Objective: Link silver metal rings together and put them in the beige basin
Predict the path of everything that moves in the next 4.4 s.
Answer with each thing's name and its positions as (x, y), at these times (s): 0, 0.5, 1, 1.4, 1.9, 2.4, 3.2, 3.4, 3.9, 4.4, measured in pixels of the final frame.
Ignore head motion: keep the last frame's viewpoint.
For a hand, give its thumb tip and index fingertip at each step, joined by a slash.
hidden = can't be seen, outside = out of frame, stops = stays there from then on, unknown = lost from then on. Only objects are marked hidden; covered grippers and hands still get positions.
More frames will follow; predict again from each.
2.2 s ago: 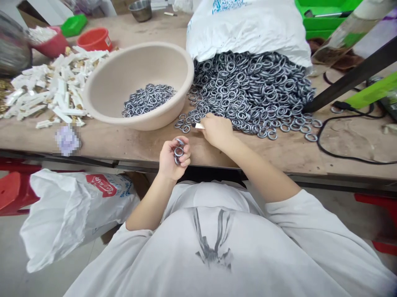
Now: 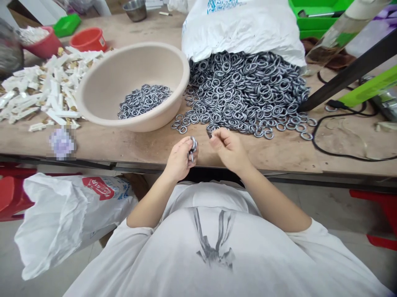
small white-handled blade tool: (212, 133) (216, 137) (216, 134) (218, 140) (205, 148) (214, 133) (217, 133) (218, 133) (220, 133) (217, 139)
bunch of silver metal rings: (192, 148) (194, 147) (203, 142) (204, 146) (200, 149) (126, 65) hidden hidden hidden hidden
bunch of silver metal rings: hidden hidden hidden hidden hidden hidden (199, 129) (195, 126) (204, 139) (202, 143)
left hand: (200, 141)/(196, 150) (196, 141)/(197, 141) (207, 133)/(203, 140) (209, 137)/(205, 144) (205, 135)/(198, 147) (129, 68)/(136, 84) (194, 135)/(199, 126) (196, 130)/(199, 120) (208, 133)/(208, 134) (208, 140)/(207, 145)
right hand: (204, 139)/(210, 145) (201, 138)/(205, 141) (202, 135)/(208, 139) (205, 141)/(205, 138) (203, 153)/(209, 159) (212, 133)/(221, 146) (213, 136)/(217, 147) (215, 132)/(215, 141) (205, 132)/(207, 137) (204, 137)/(203, 143)

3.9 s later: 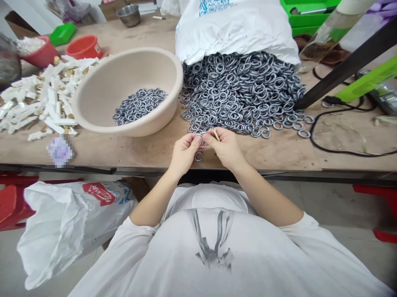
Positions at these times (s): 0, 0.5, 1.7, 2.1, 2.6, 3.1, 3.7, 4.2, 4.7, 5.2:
small white-handled blade tool: (216, 135) (213, 142) (200, 153) (215, 131) (198, 154) (213, 140) (207, 157) (198, 152) (203, 149) (210, 143)
bunch of silver metal rings: (200, 142) (199, 146) (194, 146) (195, 149) (190, 153) (203, 154) (202, 153) (162, 152) (175, 159) (200, 159)
left hand: (204, 135)/(205, 137) (204, 143)/(204, 148) (199, 135)/(194, 146) (202, 140)/(194, 147) (191, 135)/(197, 141) (206, 146)/(199, 169) (204, 150)/(193, 172) (167, 146)/(169, 142) (182, 145)/(183, 149) (206, 151)/(203, 164)
right hand: (201, 135)/(204, 140) (200, 141)/(200, 146) (196, 157)/(208, 163) (209, 132)/(219, 147) (188, 158)/(189, 144) (199, 143)/(201, 150) (203, 159)/(219, 166) (194, 158)/(195, 152) (201, 153)/(202, 150) (200, 150)/(203, 151)

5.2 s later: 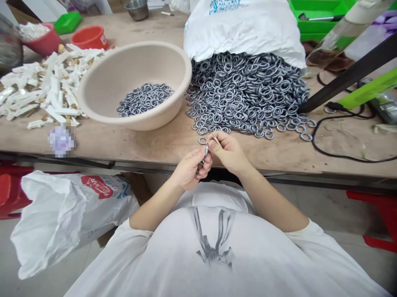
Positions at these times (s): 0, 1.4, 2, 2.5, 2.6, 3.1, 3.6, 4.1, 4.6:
small white-handled blade tool: (216, 139) (201, 140) (210, 143) (207, 157) (205, 156) (199, 132) (215, 135) (217, 146) (213, 149)
bunch of silver metal rings: (204, 155) (180, 151) (198, 151) (201, 156) (200, 155) (145, 81) hidden hidden hidden
bunch of silver metal rings: hidden hidden hidden hidden hidden hidden (202, 138) (201, 142) (202, 150)
left hand: (211, 147)/(207, 161) (184, 144)/(186, 139) (199, 142)/(198, 153) (204, 146)/(199, 157) (208, 152)/(201, 163) (154, 74)/(140, 77) (205, 140)/(204, 138) (206, 142)/(206, 139) (207, 150)/(207, 149)
right hand: (206, 145)/(207, 148) (201, 143)/(203, 139) (206, 146)/(209, 155) (204, 157)/(214, 167) (206, 150)/(215, 162) (199, 135)/(202, 132) (206, 134)/(206, 141) (206, 146)/(206, 146) (203, 159)/(201, 147)

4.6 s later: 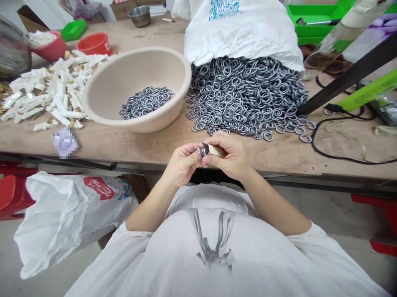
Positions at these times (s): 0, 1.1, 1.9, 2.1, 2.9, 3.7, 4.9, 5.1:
small white-handled blade tool: (212, 150) (206, 157) (212, 153) (208, 154) (217, 156) (212, 150) (214, 139) (205, 152)
bunch of silver metal rings: (202, 151) (200, 152) (202, 151) (196, 147) (206, 156) (208, 166) (202, 147) (202, 147)
left hand: (206, 151)/(207, 151) (206, 152)/(204, 149) (206, 149)/(198, 149) (202, 142)/(200, 145) (211, 153)/(205, 163) (211, 162)/(203, 174) (205, 142)/(200, 158) (203, 140)/(198, 157)
right hand: (202, 160)/(200, 148) (202, 162)/(217, 167) (197, 161)/(202, 147) (195, 162)/(197, 147) (211, 160)/(218, 163) (209, 152)/(225, 162) (207, 143)/(208, 147) (203, 155)/(212, 161)

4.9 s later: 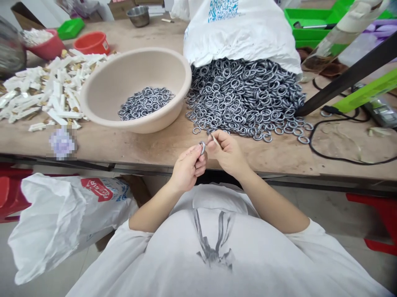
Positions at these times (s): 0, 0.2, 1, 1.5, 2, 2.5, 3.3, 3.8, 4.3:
small white-handled blade tool: (215, 140) (206, 154) (219, 128) (192, 131) (213, 136) (209, 140) (214, 130) (218, 128) (219, 133)
bunch of silver metal rings: (202, 148) (202, 148) (197, 153) (177, 157) (198, 155) (196, 154) (192, 156) (186, 151) (194, 157)
left hand: (205, 144)/(200, 159) (204, 142)/(199, 158) (202, 145)/(195, 162) (181, 147)/(185, 143) (203, 139)/(206, 155) (202, 140)/(198, 154) (198, 144)/(193, 157) (187, 135)/(188, 147) (200, 140)/(203, 145)
right hand: (208, 144)/(208, 148) (203, 156)/(212, 162) (208, 132)/(215, 141) (197, 131)/(197, 132) (201, 138)/(202, 144) (205, 142)/(208, 149) (210, 133)/(213, 137) (210, 130)/(210, 133) (208, 130)/(210, 136)

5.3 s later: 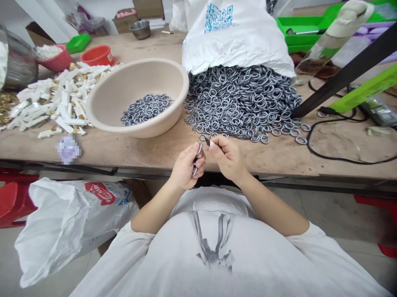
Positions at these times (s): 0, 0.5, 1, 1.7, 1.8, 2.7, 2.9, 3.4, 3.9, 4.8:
small white-handled blade tool: (210, 143) (202, 150) (198, 137) (209, 140) (212, 138) (202, 152) (200, 150) (208, 143) (216, 133) (209, 141)
bunch of silver metal rings: (197, 158) (195, 159) (140, 83) hidden hidden hidden hidden hidden hidden hidden
bunch of silver metal rings: hidden hidden hidden (203, 147) (203, 148) (196, 149) (194, 147) (199, 155) (190, 153) (201, 149)
left hand: (202, 140)/(199, 156) (201, 143)/(197, 156) (141, 83)/(141, 87) (204, 140)/(202, 154) (206, 141)/(201, 155) (200, 146)/(194, 158) (197, 144)/(193, 158) (200, 148)/(197, 163) (191, 147)/(195, 145) (205, 144)/(198, 156)
right hand: (206, 145)/(207, 151) (200, 150)/(208, 159) (203, 138)/(202, 138) (199, 141)/(201, 140) (203, 139)/(204, 143) (201, 135)/(213, 152) (199, 131)/(209, 147) (195, 144)/(201, 150) (213, 135)/(214, 137) (205, 142)/(210, 152)

